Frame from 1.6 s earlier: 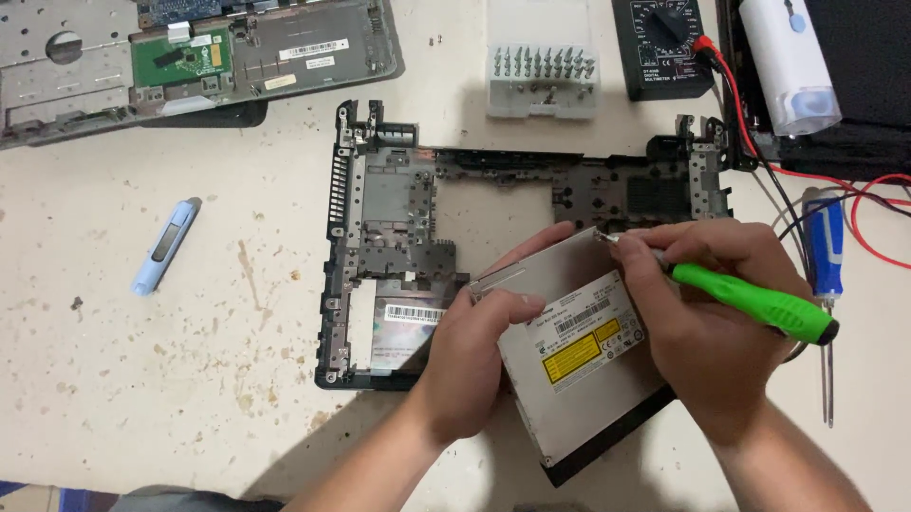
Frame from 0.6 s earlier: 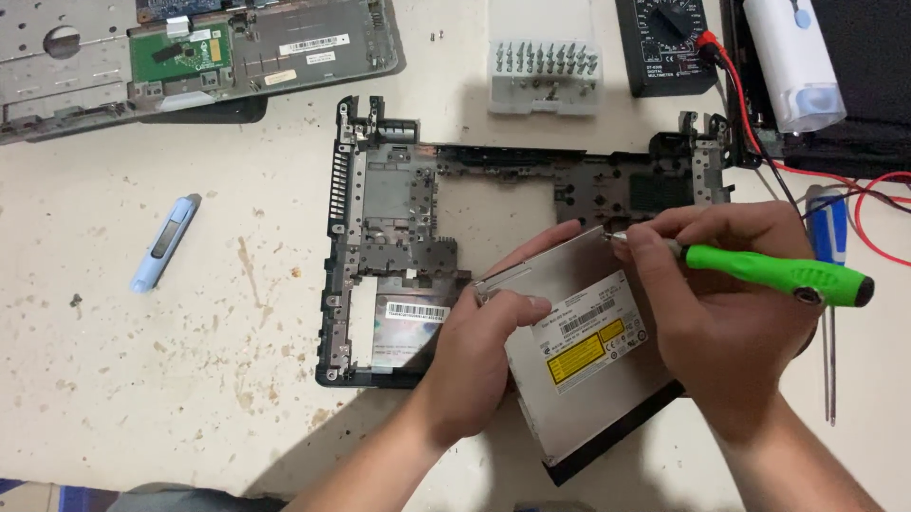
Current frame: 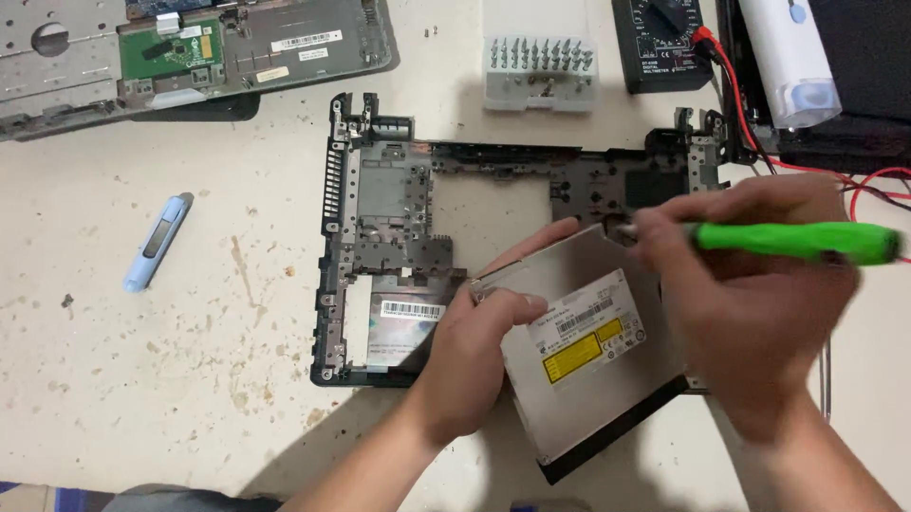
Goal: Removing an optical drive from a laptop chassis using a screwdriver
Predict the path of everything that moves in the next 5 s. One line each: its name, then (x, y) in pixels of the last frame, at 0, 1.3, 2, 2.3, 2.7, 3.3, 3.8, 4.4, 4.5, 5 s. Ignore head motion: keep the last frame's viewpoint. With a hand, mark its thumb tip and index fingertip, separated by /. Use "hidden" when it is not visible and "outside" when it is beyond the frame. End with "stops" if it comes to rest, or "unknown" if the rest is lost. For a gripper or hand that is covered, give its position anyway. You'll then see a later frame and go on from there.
silver optical drive: (581, 351) (515, 384) (519, 387) (517, 388) (518, 386) (516, 386) (505, 384) (497, 384) stops
green-handled screwdriver: (762, 238) (731, 272) (775, 325) (770, 326) (763, 321) (744, 308) (693, 266) (650, 271) stops
left hand: (536, 303)/(578, 230) (616, 332)/(601, 292) (593, 301)/(585, 300) (594, 297)/(583, 304) (589, 298)/(580, 303) (587, 297)/(575, 300) (565, 333)/(534, 275) (564, 329)/(531, 289) stops
right hand: (653, 206)/(725, 210) (676, 254)/(689, 263) (732, 290)/(689, 300) (717, 290)/(681, 296) (701, 287)/(674, 299) (673, 278)/(654, 294) (661, 235)/(637, 263) (600, 244)/(573, 275) (598, 246)/(571, 276) (593, 249)/(572, 276)

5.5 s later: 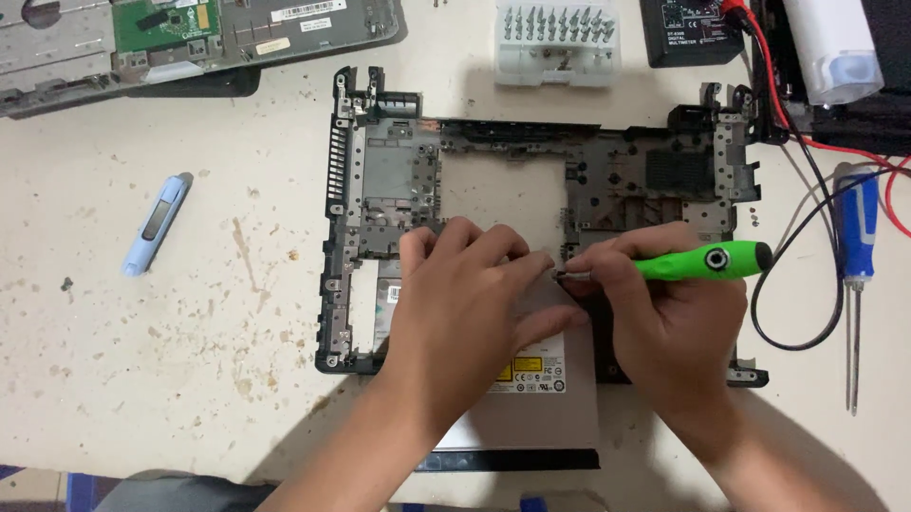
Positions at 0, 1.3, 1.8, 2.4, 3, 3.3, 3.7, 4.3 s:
right hand: (606, 238)/(592, 263) (612, 240)/(601, 258) (611, 241)/(598, 256) (610, 241)/(597, 259) (607, 244)/(594, 260) (609, 242)/(597, 258) (607, 241)/(595, 256) (625, 241)/(607, 263)

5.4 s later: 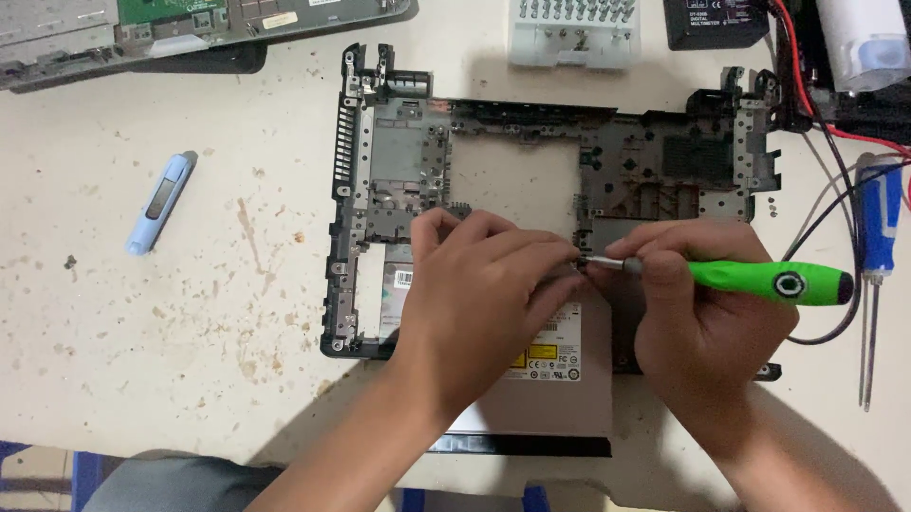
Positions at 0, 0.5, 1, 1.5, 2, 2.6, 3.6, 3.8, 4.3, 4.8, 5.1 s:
silver optical drive: (521, 360) (522, 362) (520, 362) (535, 353) stops
green-handled screwdriver: (722, 274) (723, 279) (751, 298) (628, 278) (664, 256) (708, 218) (901, 265) (899, 274) (885, 277) (884, 265) (818, 223)
left hand: (576, 270)/(573, 261) (574, 264)/(574, 267) (565, 260)/(568, 268) (569, 252)/(562, 268) (584, 235)/(574, 289) (622, 224)/(634, 226) (644, 249)/(649, 258) (649, 250)/(648, 263) (645, 256)/(644, 263) (640, 256)/(651, 244) (578, 284)/(556, 225)
right hand: (665, 236)/(648, 254) (663, 247)/(654, 261) (751, 285)/(668, 272) (571, 275)/(628, 322) (612, 269)/(615, 279) (635, 228)/(629, 241) (728, 243)/(810, 236) (727, 249)/(795, 242) (708, 251)/(786, 248) (716, 232)/(793, 239) (658, 218)/(717, 214)

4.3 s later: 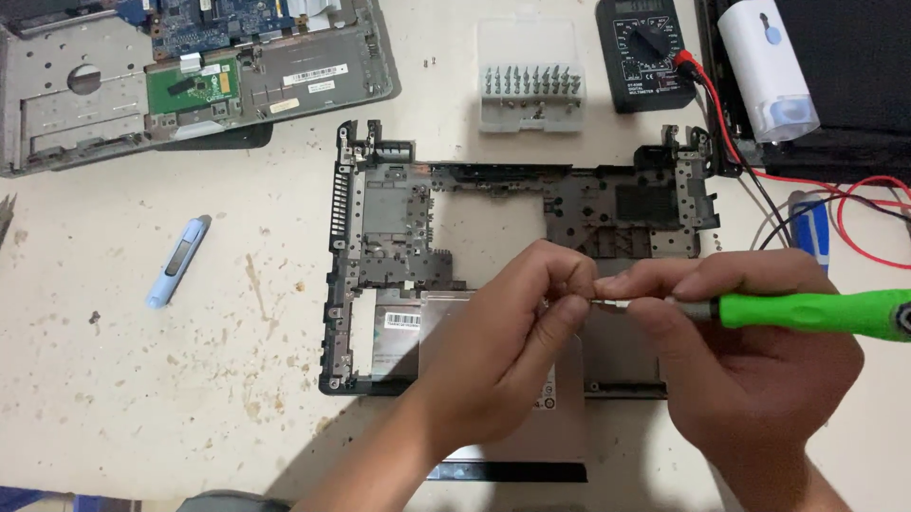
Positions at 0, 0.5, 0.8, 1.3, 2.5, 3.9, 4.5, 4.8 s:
green-handled screwdriver: (766, 310) (765, 300) (713, 268) (630, 259) (604, 282) (566, 289) (553, 289) (558, 283)
left hand: (579, 300)/(582, 305) (579, 299)/(588, 288) (541, 323)/(521, 271) (539, 308)/(528, 298) (538, 312)/(527, 312) (573, 289)/(588, 265) (551, 353)/(532, 284) (552, 351)/(530, 295)
right hand: (636, 293)/(692, 289) (641, 276)/(697, 281) (599, 265)/(643, 261) (563, 276)/(590, 267) (546, 295)/(568, 280) (561, 324)/(561, 232) (580, 282)/(596, 249) (600, 272)/(603, 231)

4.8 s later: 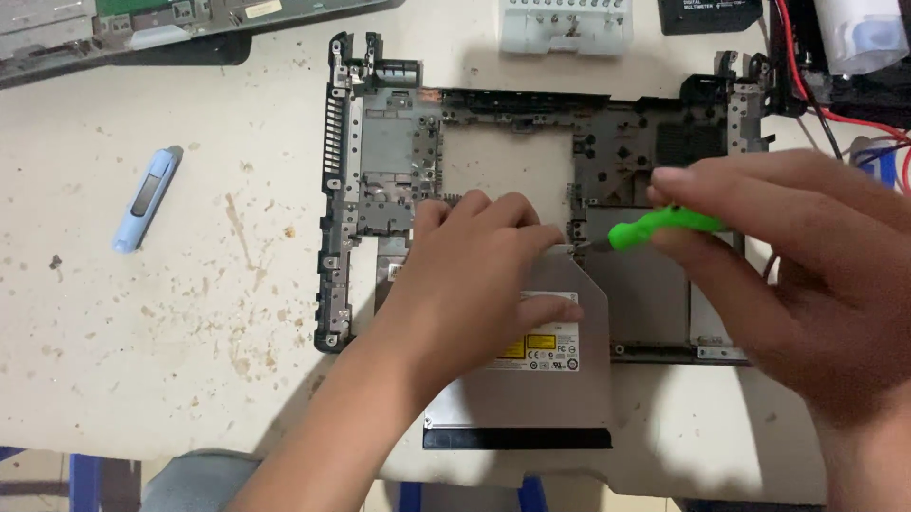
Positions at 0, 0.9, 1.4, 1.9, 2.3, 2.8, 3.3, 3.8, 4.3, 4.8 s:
silver optical drive: (517, 346) (518, 347) (506, 347) (505, 327) (504, 334) (511, 331) (515, 323) stops
green-handled screwdriver: (655, 225) (705, 234) outside outside outside outside outside hidden hidden hidden
blue-handled screwdriver: (878, 164) (878, 164) (878, 164) (878, 164) (878, 164) outside outside hidden (872, 100) (830, 119)
left hand: (580, 312)/(555, 249) (578, 314)/(558, 245) (574, 310)/(554, 245) (559, 248)/(540, 233) (544, 247)/(523, 212) (550, 255)/(534, 227) (580, 249)/(575, 213) (590, 255)/(575, 221) stops
right hand: (657, 221)/(669, 170) (665, 194)/(722, 198) outside outside/(901, 175) outside (886, 240)/(903, 236) unknown

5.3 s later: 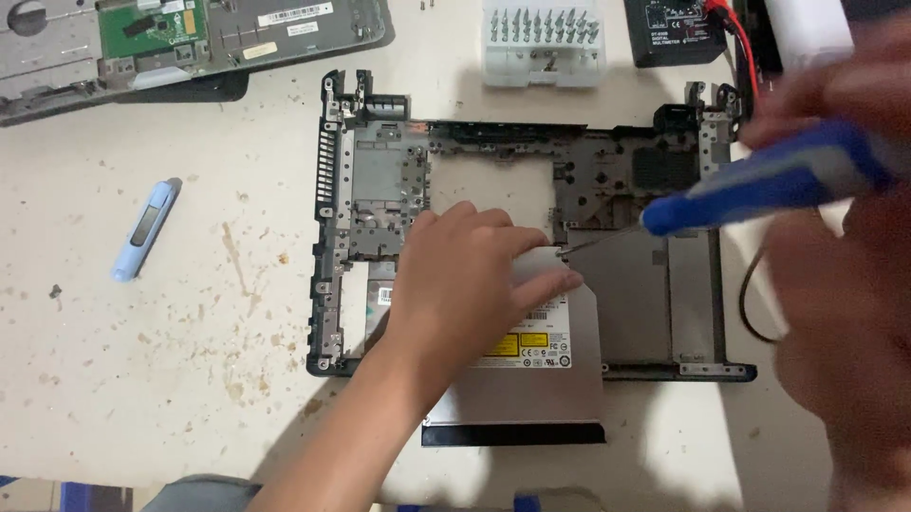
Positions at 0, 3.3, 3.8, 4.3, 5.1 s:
blue-handled screwdriver: (740, 193) hidden hidden (728, 187) outside

